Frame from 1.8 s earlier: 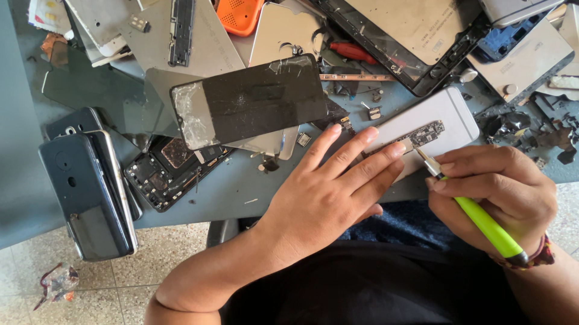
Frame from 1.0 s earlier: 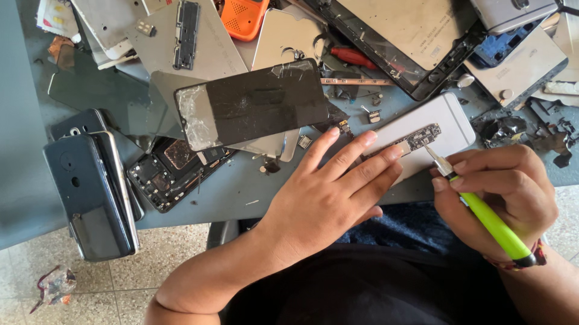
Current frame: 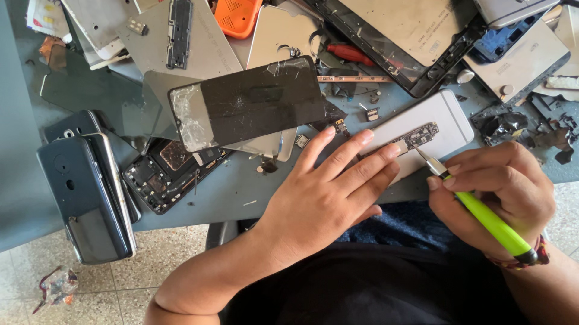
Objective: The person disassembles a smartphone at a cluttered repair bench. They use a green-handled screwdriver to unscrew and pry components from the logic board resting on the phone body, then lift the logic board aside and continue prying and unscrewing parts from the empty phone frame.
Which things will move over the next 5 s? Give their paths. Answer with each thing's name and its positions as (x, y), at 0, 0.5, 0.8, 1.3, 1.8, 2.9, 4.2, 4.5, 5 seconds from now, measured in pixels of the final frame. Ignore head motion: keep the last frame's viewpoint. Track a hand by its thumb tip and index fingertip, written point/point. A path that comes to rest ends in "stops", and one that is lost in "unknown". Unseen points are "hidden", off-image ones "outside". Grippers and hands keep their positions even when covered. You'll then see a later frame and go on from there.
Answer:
green-handled screwdriver: (482, 216) (496, 215) (500, 214) (500, 217) (538, 213) (451, 205) (483, 239) (483, 228) (450, 230)
thin metal screwdriver bit: (422, 153) (428, 155) (428, 154) (437, 156) (448, 200) (442, 135) (396, 194) (403, 179) hidden
left hand: (375, 211)/(396, 166) (378, 211)/(393, 167) (377, 210)/(392, 166) (375, 211)/(391, 165) (382, 213)/(388, 168) (380, 213)/(381, 173) (371, 205)/(372, 179) (373, 207)/(374, 174) (366, 226)/(368, 205)
right hand: (431, 178)/(457, 182) (443, 181)/(466, 180) (440, 179)/(467, 180) (447, 184)/(474, 183) (498, 211)/(512, 197) (411, 190)/(417, 168) (432, 229)/(452, 227) (431, 210)/(450, 206) (455, 243)/(447, 231)

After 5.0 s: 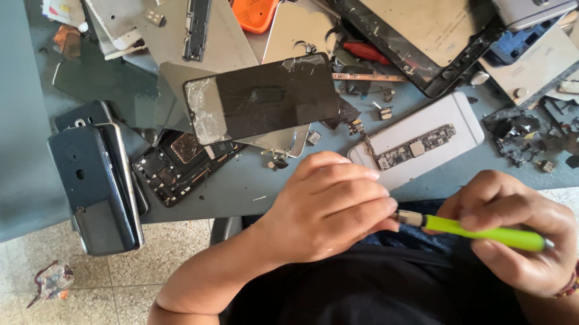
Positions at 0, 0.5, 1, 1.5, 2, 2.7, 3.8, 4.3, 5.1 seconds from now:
green-handled screwdriver: (470, 229) (399, 247) (392, 240) (378, 235) (383, 246) (400, 224) (396, 242) (396, 237) (387, 234)
thin metal screwdriver bit: hidden hidden hidden (399, 190) (426, 241) (506, 258) (467, 250) (461, 237) (438, 210)
left hand: (389, 225)/(392, 205) (389, 249)/(412, 232) (413, 255)/(402, 227) (388, 222)/(401, 178) (416, 259)/(410, 247) (403, 239)/(421, 210) (405, 261)/(401, 243) (399, 254)/(390, 242) (397, 255)/(398, 167)
right hand: (472, 242)/(465, 230) (405, 256)/(412, 232) (423, 253)/(419, 225) (400, 238)/(419, 239) (436, 253)/(430, 237) (497, 229)/(472, 224) (439, 259)/(434, 255) (467, 246)/(471, 218) (423, 230)/(433, 226)

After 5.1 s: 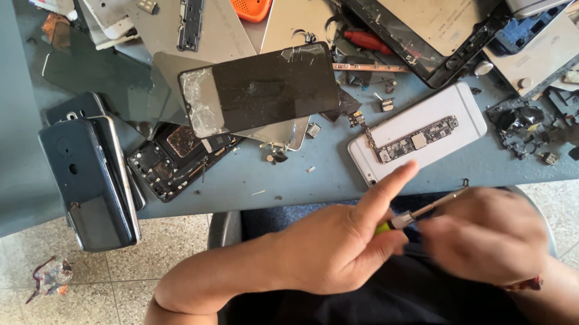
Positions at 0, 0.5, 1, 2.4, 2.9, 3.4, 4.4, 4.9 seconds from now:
green-handled screwdriver: (387, 226) (392, 225) (400, 236) (443, 177) (465, 154) (477, 132) (507, 183) (448, 119)
thin metal screwdriver bit: (440, 201) (435, 213) hidden hidden hidden hidden hidden hidden
narrow phone logic board: (417, 140) (417, 140) (417, 140) (413, 150) (441, 96) (480, 24) stops
silver iPhone housing: (417, 135) (417, 135) (417, 135) (419, 135) (418, 138) (415, 134) (456, 159) (424, 122)
left hand: (397, 247)/(398, 157) (408, 239)/(409, 222) (406, 253)/(385, 245) (390, 207)/(359, 147) (381, 195)/(363, 148) (378, 191)/(359, 147) (395, 199)/(357, 117) (382, 188)/(372, 125)
right hand: (423, 222)/(434, 218) (447, 204)/(452, 195) (421, 242)/(420, 227) (426, 170)/(428, 136) (451, 128)/(464, 120) (431, 106)/(448, 94) (478, 163)/(485, 141) (466, 115)/(446, 83)

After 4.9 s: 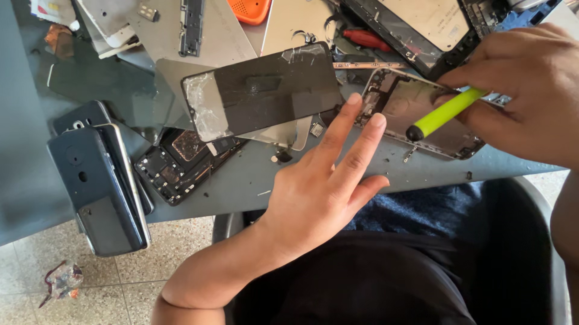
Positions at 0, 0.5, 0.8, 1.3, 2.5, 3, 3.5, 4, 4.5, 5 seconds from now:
green-handled screwdriver: (450, 111) (474, 130) (428, 188) (438, 194) (489, 204) (505, 193) (517, 174) (397, 134) (409, 212) (412, 193)
silver iPhone housing: (425, 116) (425, 125) (423, 124) (428, 126) (441, 133) (451, 125) (485, 110) (484, 112) stops
small metal phone component: (389, 100) (389, 100) (389, 100) (389, 100) (389, 100) (389, 100) (389, 100) (389, 100) (388, 176) (385, 153)
left hand: (386, 182)/(375, 121) (345, 168)/(361, 117) (339, 165)/(352, 112) (347, 160)/(353, 111) (360, 176)/(384, 148) (362, 174)/(382, 146) (356, 172)/(378, 134) (337, 164)/(344, 109) (330, 166)/(340, 108) (346, 164)/(360, 120)
right hand: (467, 107)/(447, 76) (455, 116)/(463, 96) (415, 188)/(422, 148) (428, 170)/(436, 157) (448, 186)/(469, 141) (484, 166)/(499, 156) (490, 154)/(499, 130) (391, 120)/(395, 95) (417, 191)/(396, 180) (391, 170)/(395, 145)

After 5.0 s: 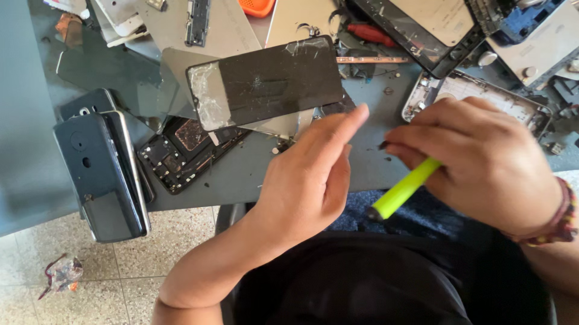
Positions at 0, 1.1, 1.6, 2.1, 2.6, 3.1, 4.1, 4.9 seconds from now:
green-handled screwdriver: (409, 185) (433, 249) (451, 195) (463, 193) (423, 228) (438, 233) (503, 137) hidden
silver iPhone housing: (479, 101) (479, 101) (479, 101) (470, 106) (420, 137) (414, 140) (410, 144) (408, 143)
small metal phone component: (384, 145) (420, 183) (384, 149) (315, 96) hidden hidden hidden hidden
left hand: (344, 154)/(357, 109) (397, 197)/(409, 183) (376, 158)/(373, 149) (312, 105)/(307, 97) (301, 122)/(310, 100) (362, 165)/(374, 142) (360, 172)/(368, 158) (368, 185)/(372, 156)
right hand: (389, 162)/(393, 137) (435, 209)/(442, 206) (429, 151)/(446, 147) (460, 158)/(464, 147) (423, 189)/(419, 181) (419, 193)/(431, 188) (473, 133)/(488, 105) (573, 84)/(542, 81)

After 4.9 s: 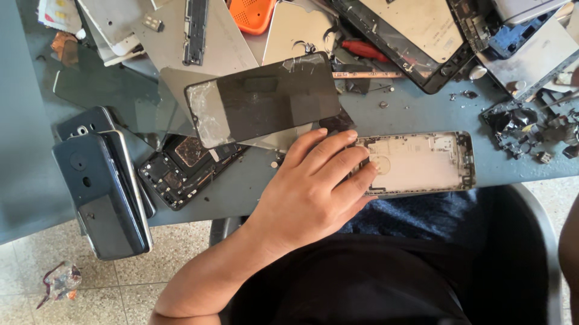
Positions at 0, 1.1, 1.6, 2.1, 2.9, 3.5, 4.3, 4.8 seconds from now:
green-handled screwdriver: hidden (502, 215) (459, 198) (522, 174) (511, 119) (509, 120) (496, 136) (497, 125)
thin metal screwdriver bit: hidden (430, 167) (403, 152) (453, 160) (428, 130) (426, 131) stops
silver iPhone housing: (409, 163) (414, 158) (411, 154) (410, 152) stops
left hand: (368, 199)/(372, 171) (382, 206)/(369, 170) (380, 206)/(368, 171) (378, 210)/(368, 168) stops
right hand: (565, 96)/(535, 92) (529, 239)/(501, 205) (456, 209)/(466, 184) (549, 183)/(541, 168) (484, 123)/(488, 113) (480, 127)/(486, 118) (462, 155)/(471, 137) (445, 136)/(459, 96)

